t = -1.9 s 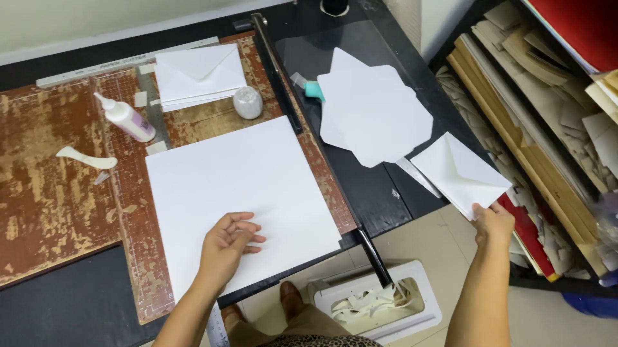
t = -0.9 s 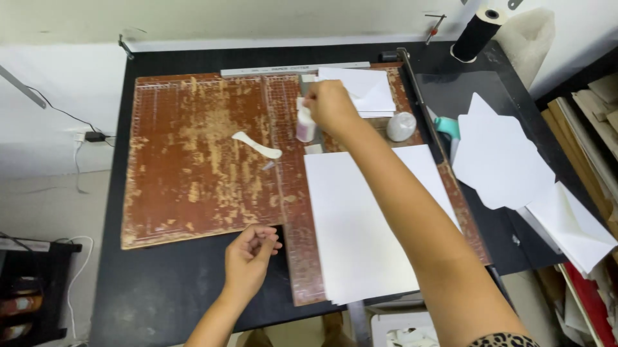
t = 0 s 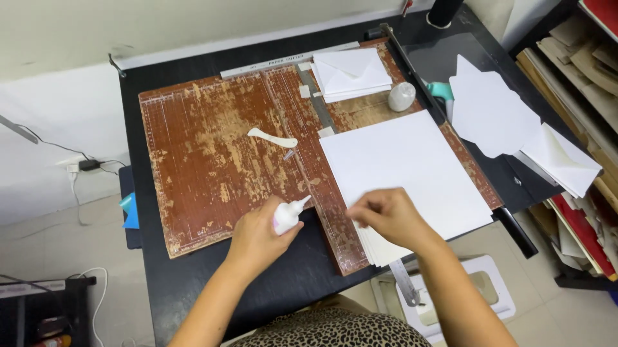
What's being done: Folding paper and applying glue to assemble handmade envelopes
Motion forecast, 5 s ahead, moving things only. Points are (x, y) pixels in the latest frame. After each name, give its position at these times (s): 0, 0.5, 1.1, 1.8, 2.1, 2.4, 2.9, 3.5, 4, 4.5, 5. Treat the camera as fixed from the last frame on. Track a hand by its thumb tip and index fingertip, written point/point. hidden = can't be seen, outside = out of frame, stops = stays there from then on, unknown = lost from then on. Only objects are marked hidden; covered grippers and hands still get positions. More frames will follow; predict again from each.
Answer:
white glue bottle with purple label: (287, 216) (299, 176) (310, 134) (307, 114) (304, 114) (306, 116) (308, 117) (308, 117) (321, 106) (309, 110) (253, 131)
white envelope: (351, 71) (351, 71) (351, 71) (351, 71) (351, 71) (337, 71) outside (235, 179) (209, 173) (206, 181) (204, 186)
left hand: (299, 226)/(285, 213) (313, 174)/(304, 166) (322, 129)/(309, 119) (322, 117)/(309, 105) (321, 117)/(302, 104) (326, 117)/(306, 106) (286, 151)/(262, 131) (238, 213)/(213, 199) (230, 208)/(222, 205) (254, 219)/(245, 198) (240, 211)/(248, 192)
right hand: (346, 213)/(351, 219) (548, 288)/(550, 298) (537, 303)/(542, 307) (462, 129)/(456, 116) (344, 82)/(367, 58) (348, 82)/(380, 52) (415, 25)/(423, 16) (311, 136)/(326, 117) (311, 125)/(325, 109) (308, 116)/(316, 103) (249, 141)/(254, 123)

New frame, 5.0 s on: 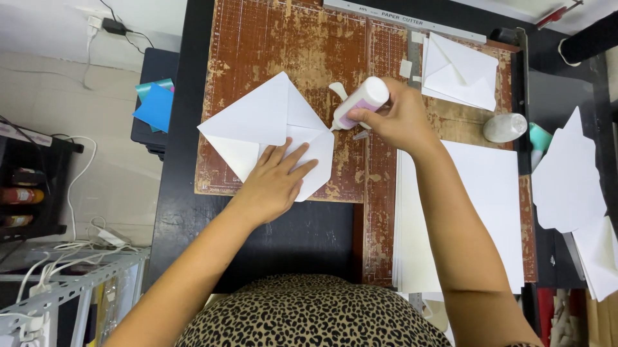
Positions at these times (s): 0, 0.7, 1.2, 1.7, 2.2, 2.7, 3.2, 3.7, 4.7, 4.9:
white glue bottle with purple label: (359, 104) (357, 106) (357, 107) (357, 108) (357, 108) (358, 109) (356, 108) (357, 109) (361, 112) (362, 117)
right hand: (351, 113)/(364, 94) (349, 115)/(361, 98) (350, 113)/(362, 97) (348, 116)/(360, 99) (348, 115)/(361, 99) (349, 117)/(362, 101) (347, 115)/(360, 99) (348, 116)/(361, 100) (350, 120)/(364, 105) (351, 124)/(364, 109)

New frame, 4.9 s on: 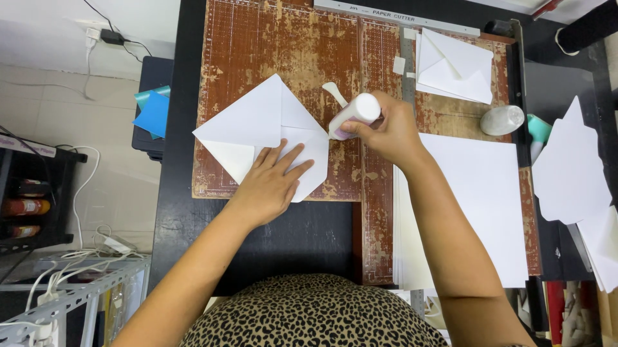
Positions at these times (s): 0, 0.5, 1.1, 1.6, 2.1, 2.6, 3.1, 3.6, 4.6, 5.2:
white glue bottle with purple label: (354, 117) (353, 134) (354, 155) (319, 148) (258, 158) (251, 160) (251, 160) (249, 160) (251, 161) (255, 170)
left hand: (296, 182)/(310, 163) (295, 181)/(311, 163) (294, 179)/(304, 164) (269, 186)/(265, 163) (269, 194)/(239, 169) stops
right hand: (344, 125)/(357, 108) (341, 144)/(355, 127) (344, 164)/(355, 146) (316, 155)/(325, 138) (249, 170)/(259, 148) (239, 176)/(249, 151) (239, 176)/(249, 152) (238, 177)/(248, 152) (239, 177)/(249, 153) (246, 186)/(254, 162)

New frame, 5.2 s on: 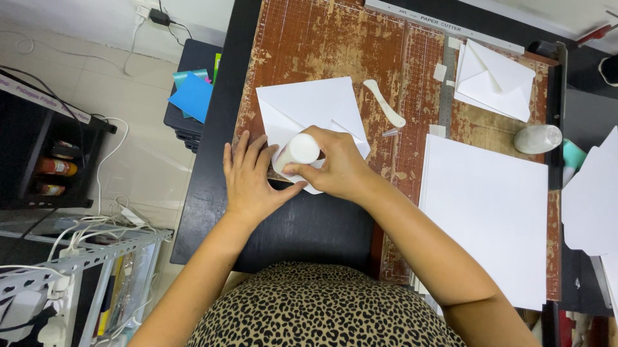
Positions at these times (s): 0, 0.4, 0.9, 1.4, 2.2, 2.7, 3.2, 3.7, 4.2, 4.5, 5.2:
white glue bottle with purple label: (297, 153) (308, 159) (320, 166) (331, 174) (460, 101) (438, 81) stops
cream bone folder: (384, 105) (384, 105) (384, 105) (384, 105) (384, 105) (384, 105) (384, 105) (384, 105) (384, 105) (384, 105) (379, 91)
white envelope: (310, 125) (310, 126) (309, 125) (308, 125) (320, 126) (322, 112) (319, 111) (312, 109) (314, 110) (315, 115) (311, 112)
left hand: (304, 184)/(277, 150) (275, 177)/(276, 148) (290, 163)/(274, 148) (290, 163)/(273, 148) (300, 200)/(291, 132) (313, 159)/(298, 114) (312, 155)/(296, 108) (303, 151)/(315, 127) (312, 172)/(310, 134) (298, 168)/(296, 130) (301, 158)/(292, 127)
right hand: (285, 168)/(296, 147) (295, 173)/(306, 151) (306, 180)/(317, 159) (316, 191)/(327, 170) (478, 98)/(459, 100) (421, 95)/(450, 73) (348, 144)/(351, 108) (336, 138)/(331, 128) (314, 157)/(336, 119) (323, 164)/(358, 126) (382, 108)/(378, 93)

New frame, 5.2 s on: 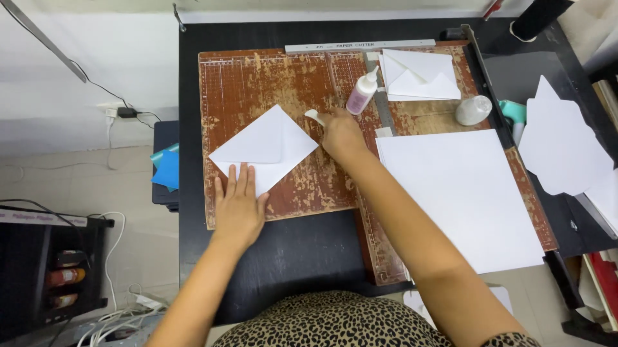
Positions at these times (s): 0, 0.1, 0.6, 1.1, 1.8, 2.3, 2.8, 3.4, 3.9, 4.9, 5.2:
cream bone folder: (317, 117) (317, 112) (307, 137) (314, 147) (304, 131) (293, 159) (274, 203) (273, 198) (281, 197) (271, 140) (300, 127)
left hand: (267, 194)/(252, 170) (265, 188)/(251, 170) (271, 181)/(273, 166) (279, 178)/(276, 170) (279, 166)/(273, 143) (271, 159)/(270, 135) (265, 151)/(276, 143) (261, 145)/(274, 147) (268, 158)/(276, 137) (279, 162)/(262, 151) (279, 163)/(264, 155)
right hand: (326, 129)/(319, 118) (324, 128)/(319, 117) (316, 145)/(312, 143) (323, 151)/(313, 150) (311, 144)/(304, 134) (298, 178)/(293, 162) (283, 219)/(276, 208) (281, 215)/(276, 203) (293, 216)/(284, 203) (282, 161)/(274, 147) (303, 146)/(301, 129)

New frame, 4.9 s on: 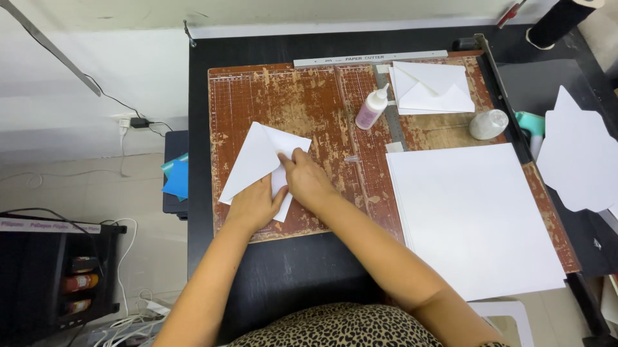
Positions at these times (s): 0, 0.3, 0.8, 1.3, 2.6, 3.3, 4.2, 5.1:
cream bone folder: (281, 154) (310, 141) (325, 141) (325, 141) (325, 141) (325, 141) (325, 141) (302, 166)
white envelope: (264, 170) (263, 171) (259, 190) (295, 197) outside stops
white envelope: (432, 87) (432, 87) (432, 87) (432, 87) (432, 87) (448, 74) (261, 194) (262, 173)
left hand: (290, 181)/(272, 168) (289, 182)/(275, 172) (305, 236)/(279, 190) (319, 290)/(317, 275) (451, 223)/(450, 217) (367, 244)/(367, 243) (283, 242)/(274, 216) (286, 193)/(288, 170)
right hand: (292, 176)/(284, 161) (313, 161)/(312, 142) (299, 172)/(294, 150) (359, 197)/(356, 192) (616, 160)/outside (472, 72)/(469, 59) (291, 173)/(285, 162) (312, 192)/(306, 165)

